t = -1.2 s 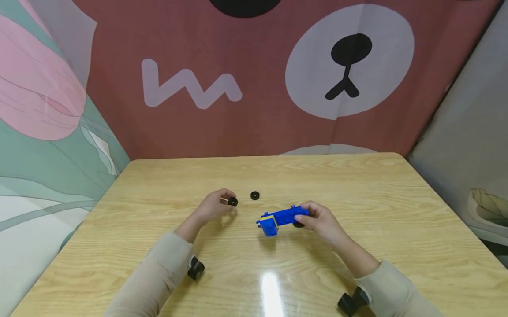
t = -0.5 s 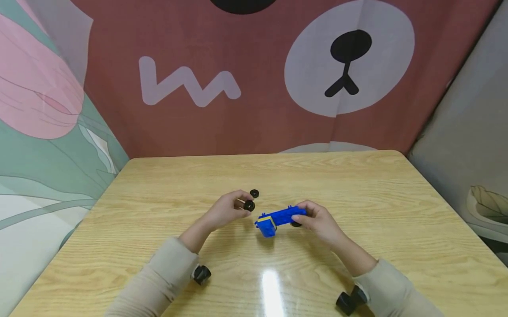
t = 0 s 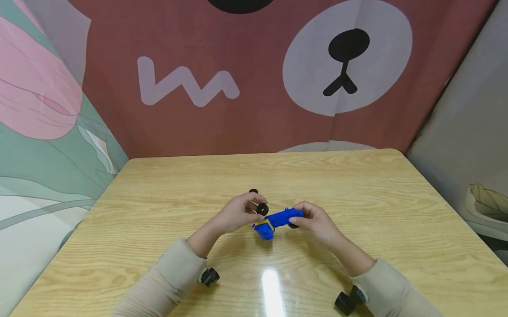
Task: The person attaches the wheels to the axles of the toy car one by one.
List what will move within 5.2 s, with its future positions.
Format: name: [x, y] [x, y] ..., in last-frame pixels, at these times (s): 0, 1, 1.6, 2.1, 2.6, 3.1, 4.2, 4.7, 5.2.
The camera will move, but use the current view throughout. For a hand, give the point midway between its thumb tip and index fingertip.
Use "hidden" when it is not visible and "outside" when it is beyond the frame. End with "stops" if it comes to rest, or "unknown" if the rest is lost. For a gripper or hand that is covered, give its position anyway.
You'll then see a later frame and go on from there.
black toy wheel: [262, 209] [279, 212] [283, 213] [282, 211] [283, 210] [285, 212] [289, 213] stops
left hand: [267, 211] [284, 214] stops

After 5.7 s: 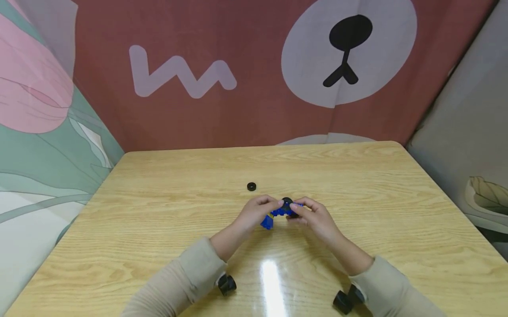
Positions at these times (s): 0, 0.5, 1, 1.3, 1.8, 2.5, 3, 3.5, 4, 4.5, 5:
black toy wheel: [287, 203] [286, 205] [286, 207] [285, 207] [280, 205] [291, 202] [297, 201] [296, 202] [298, 200] [300, 200] [295, 200]
left hand: [284, 204] [284, 207] [283, 210] [281, 209] [277, 206] [261, 191] [253, 187] [254, 186] [257, 191] [257, 196] [257, 196]

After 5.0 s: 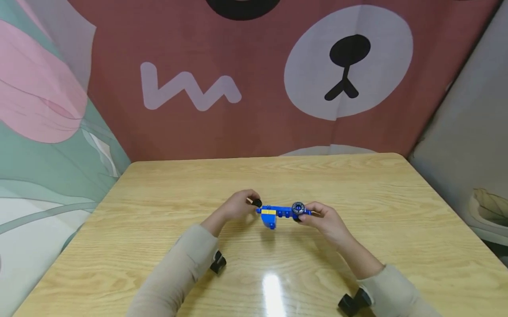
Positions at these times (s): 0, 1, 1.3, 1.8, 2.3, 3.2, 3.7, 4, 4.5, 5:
blue toy car: [283, 211] [287, 213] [286, 213] [286, 214] [287, 214] [288, 213] [286, 217] [288, 225] stops
black toy wheel: [298, 209] [303, 211] [302, 211] [302, 212] [303, 213] [304, 211] [303, 217] [307, 229] [310, 239] [308, 238]
black toy wheel: [256, 203] [263, 202] [267, 205] [271, 209] [272, 210] [273, 208] [272, 211] [277, 216] [282, 220] [284, 218]
left hand: [260, 204] [268, 204] [272, 207] [277, 211] [277, 211] [278, 207] [278, 211] [283, 217] [289, 223] [284, 214]
right hand: [304, 216] [307, 218] [307, 218] [306, 219] [307, 219] [307, 220] [301, 218] [295, 221] [294, 232] [295, 232]

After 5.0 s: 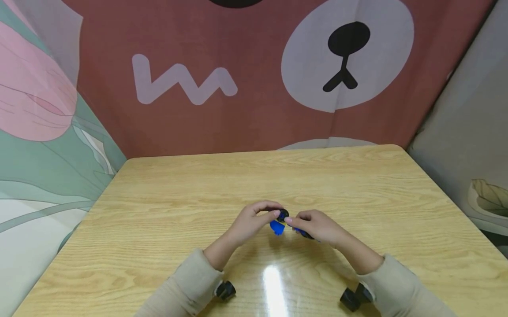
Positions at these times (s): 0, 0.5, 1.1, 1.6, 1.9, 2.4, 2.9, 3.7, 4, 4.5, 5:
blue toy car: [290, 224] [289, 222] [288, 224] [285, 219] [279, 211] [275, 207] [278, 208] [280, 211] [280, 211] [277, 212] [274, 222]
black toy wheel: [307, 233] [306, 232] [305, 234] [302, 226] [296, 211] [290, 206] [293, 202] [295, 202] [294, 203] [291, 204] [287, 215]
black toy wheel: [283, 214] [282, 213] [281, 215] [275, 211] [266, 203] [261, 201] [264, 201] [267, 201] hidden hidden hidden
left hand: [283, 210] [282, 209] [281, 212] [275, 208] [265, 202] [260, 201] [258, 206] [262, 210] [265, 209] [264, 211] [262, 218]
right hand: [294, 227] [294, 225] [292, 227] [291, 218] [293, 214] [299, 212] [303, 208] [307, 209] [307, 209] [304, 214] [303, 220]

